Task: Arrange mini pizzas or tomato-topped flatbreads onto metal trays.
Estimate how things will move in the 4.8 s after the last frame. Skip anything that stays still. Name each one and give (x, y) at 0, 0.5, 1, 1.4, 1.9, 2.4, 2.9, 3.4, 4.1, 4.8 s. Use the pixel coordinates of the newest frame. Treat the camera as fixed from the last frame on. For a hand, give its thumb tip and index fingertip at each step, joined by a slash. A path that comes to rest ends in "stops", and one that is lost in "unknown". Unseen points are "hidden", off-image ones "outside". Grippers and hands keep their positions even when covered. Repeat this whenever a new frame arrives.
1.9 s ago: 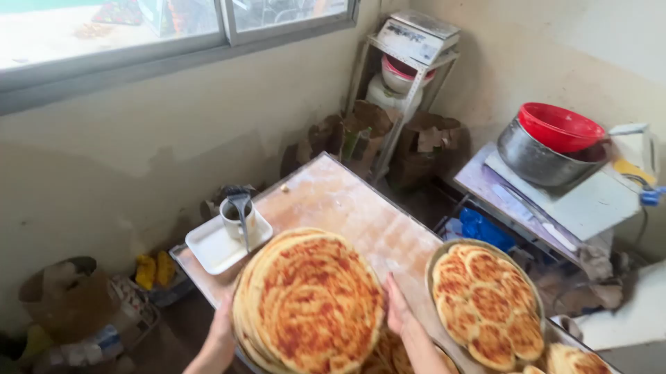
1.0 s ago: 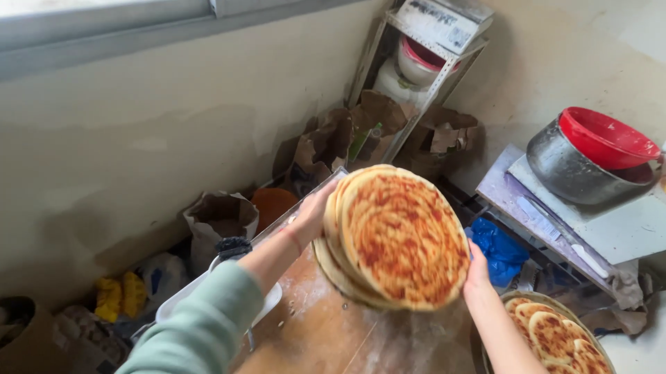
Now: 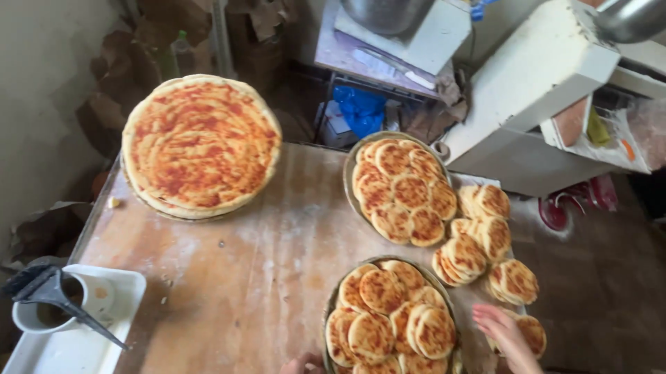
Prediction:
metal tray of mini pizzas: (389, 322) (339, 335) (261, 315) (294, 306) stops
tall stack of mini pizzas: (459, 260) (459, 260) (459, 260) (459, 260) (451, 265) (496, 284) (519, 285) (488, 287) (509, 291) (509, 291)
short stack of mini pizzas: (431, 330) (377, 332) (298, 304) (341, 287) (341, 287) (341, 287) (341, 287) (341, 287) (330, 302) (398, 309)
mini pizza: (382, 290) (324, 287) (254, 262) (284, 253) stops
mini pizza: (370, 336) (309, 336) (231, 312) (265, 298) stops
mini pizza: (425, 366) outside (293, 348) (318, 334) stops
left hand: (319, 365)/(318, 359) (270, 370)/(263, 347) (180, 349)/(168, 337) (417, 292)/(412, 289) (450, 256)/(431, 265) (519, 317)/(492, 278) (520, 309)/(495, 269) (472, 305)/(453, 276) (285, 319)/(278, 309) (370, 318)/(334, 276)
right hand: (485, 316)/(476, 307) (415, 324)/(409, 307) (382, 288)/(384, 266) (489, 258)/(490, 247) (474, 264)/(474, 267) (516, 284)/(496, 271) (535, 292)/(506, 271) (502, 292)/(484, 279) (332, 285)/(340, 253) (388, 270)/(361, 273)

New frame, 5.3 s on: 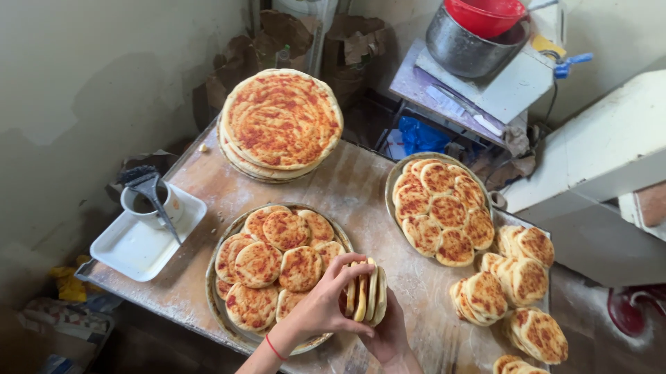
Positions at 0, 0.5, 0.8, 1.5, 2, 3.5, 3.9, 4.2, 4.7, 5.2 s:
short stack of mini pizzas: (364, 292) (421, 327) (460, 348) (468, 345) stops
mini pizza: (301, 268) (301, 268) (301, 268) (289, 270) (356, 288) (410, 327) (445, 339) (470, 345) hidden hidden
mini pizza: (286, 230) (286, 230) (286, 230) (286, 230) (328, 256) (301, 241) (339, 277) (405, 328) (453, 349) (462, 360)
mini pizza: (257, 264) (257, 264) (257, 264) (253, 266) (305, 297) (336, 266) (359, 318) (393, 373) (368, 343) (388, 353)
left hand: (370, 338)/(372, 266) (398, 368)/(415, 285) (327, 328)/(333, 301) (263, 247)/(246, 227) (322, 267)/(329, 266) (316, 257)/(317, 249) (350, 303)/(355, 297) (403, 358)/(407, 355) (367, 328)/(372, 317) (383, 341)/(387, 323)
right hand: (382, 286)/(363, 275) (441, 331)/(428, 317) (467, 351)/(475, 340) (285, 266)/(305, 244) (350, 284)/(343, 255) (431, 321)/(430, 315) (462, 336)/(469, 333) (433, 323)/(429, 305) (468, 354)/(479, 347) (393, 353)/(401, 334)

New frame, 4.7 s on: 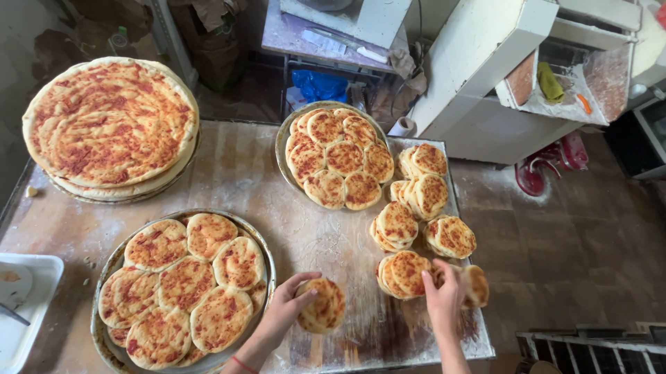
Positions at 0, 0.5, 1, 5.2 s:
mini pizza: (409, 273) (339, 340) stops
mini pizza: (319, 304) (345, 303) (353, 255) hidden
left hand: (316, 290)/(320, 277) (340, 294)/(340, 274) (339, 265)/(336, 244) outside
right hand: (422, 273)/(431, 263) (350, 301)/(355, 281) (407, 354)/(406, 345) outside

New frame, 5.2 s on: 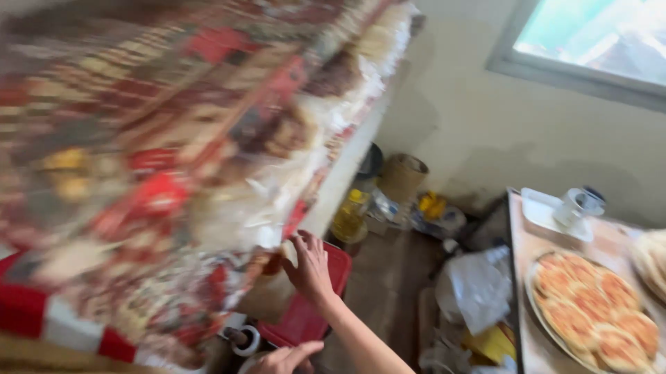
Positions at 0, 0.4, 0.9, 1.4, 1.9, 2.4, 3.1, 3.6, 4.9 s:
mini pizza: (635, 332) (635, 332) (635, 332) (552, 262) (585, 225) (573, 250) (567, 259) (559, 271) (558, 364)
mini pizza: (618, 293) (618, 293) (618, 293) (618, 293) (618, 293) (564, 254) (549, 285) (547, 293) (546, 270)
left hand: (310, 368)/(319, 341) (376, 319)/(384, 293) (485, 291)/(490, 286) (516, 257)/(517, 257) (545, 279)/(578, 267) (537, 280)/(545, 272) (530, 288)/(563, 290) (532, 291)/(548, 298) (495, 276)/(509, 274)
right hand: (286, 262)/(294, 241) (415, 287)/(419, 274) (519, 330)/(532, 326) (515, 306)/(537, 312) (532, 280)/(542, 285) (522, 290)/(518, 298) (524, 297)/(523, 300) (527, 307)/(525, 312) outside

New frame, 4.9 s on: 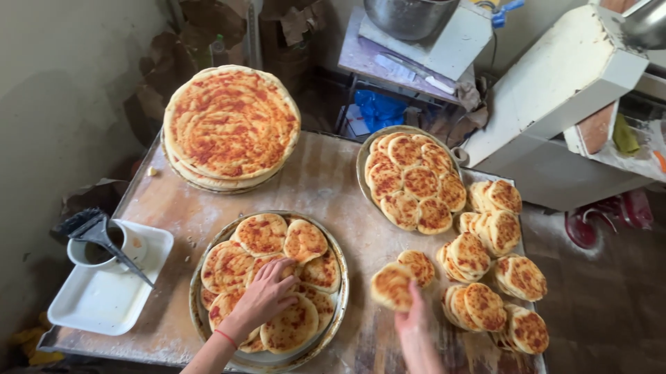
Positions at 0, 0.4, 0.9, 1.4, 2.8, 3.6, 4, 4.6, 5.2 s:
mini pizza: (393, 287) (409, 262) (403, 255) (403, 255) (403, 255) hidden hidden hidden hidden
mini pizza: (305, 241) (305, 241) (290, 232) (309, 241) (377, 263) (403, 263) (399, 254) (411, 247) (411, 247)
left hand: (295, 301)/(296, 281) (284, 310)/(285, 290) (270, 268)/(267, 238) (262, 230)/(245, 217) (226, 238)/(213, 222) (296, 313)/(297, 303) (292, 319)/(293, 307) (311, 326)/(315, 311) (299, 320)/(302, 305)
right hand: (414, 283)/(411, 281) (419, 263)/(433, 255) (289, 228)/(289, 208) (296, 241)/(299, 224) (391, 251)/(391, 246) (407, 294)/(417, 279) (382, 278)/(409, 244) (496, 328)/(535, 316) (517, 326)/(517, 333)

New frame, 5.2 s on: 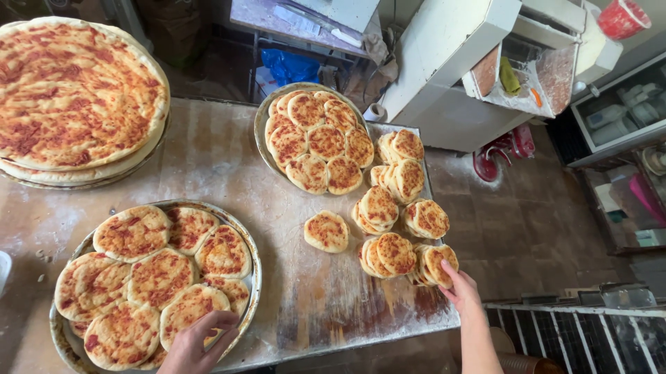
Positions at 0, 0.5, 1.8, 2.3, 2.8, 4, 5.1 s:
mini pizza: (194, 317) (194, 317) (215, 307) (251, 279) (254, 285) (271, 289) (339, 227)
left hand: (234, 334)/(235, 317) (232, 339)/(231, 321) (202, 333)/(197, 297) (215, 288)/(209, 256) (232, 282)/(239, 264) (227, 279)/(236, 264) (172, 287)/(161, 265)
right hand: (443, 262)/(445, 266) (445, 261)/(447, 271) (221, 287)/(236, 274) (237, 272)/(238, 264) (243, 277)/(247, 269) (257, 288)/(262, 277) (351, 229)/(361, 211)

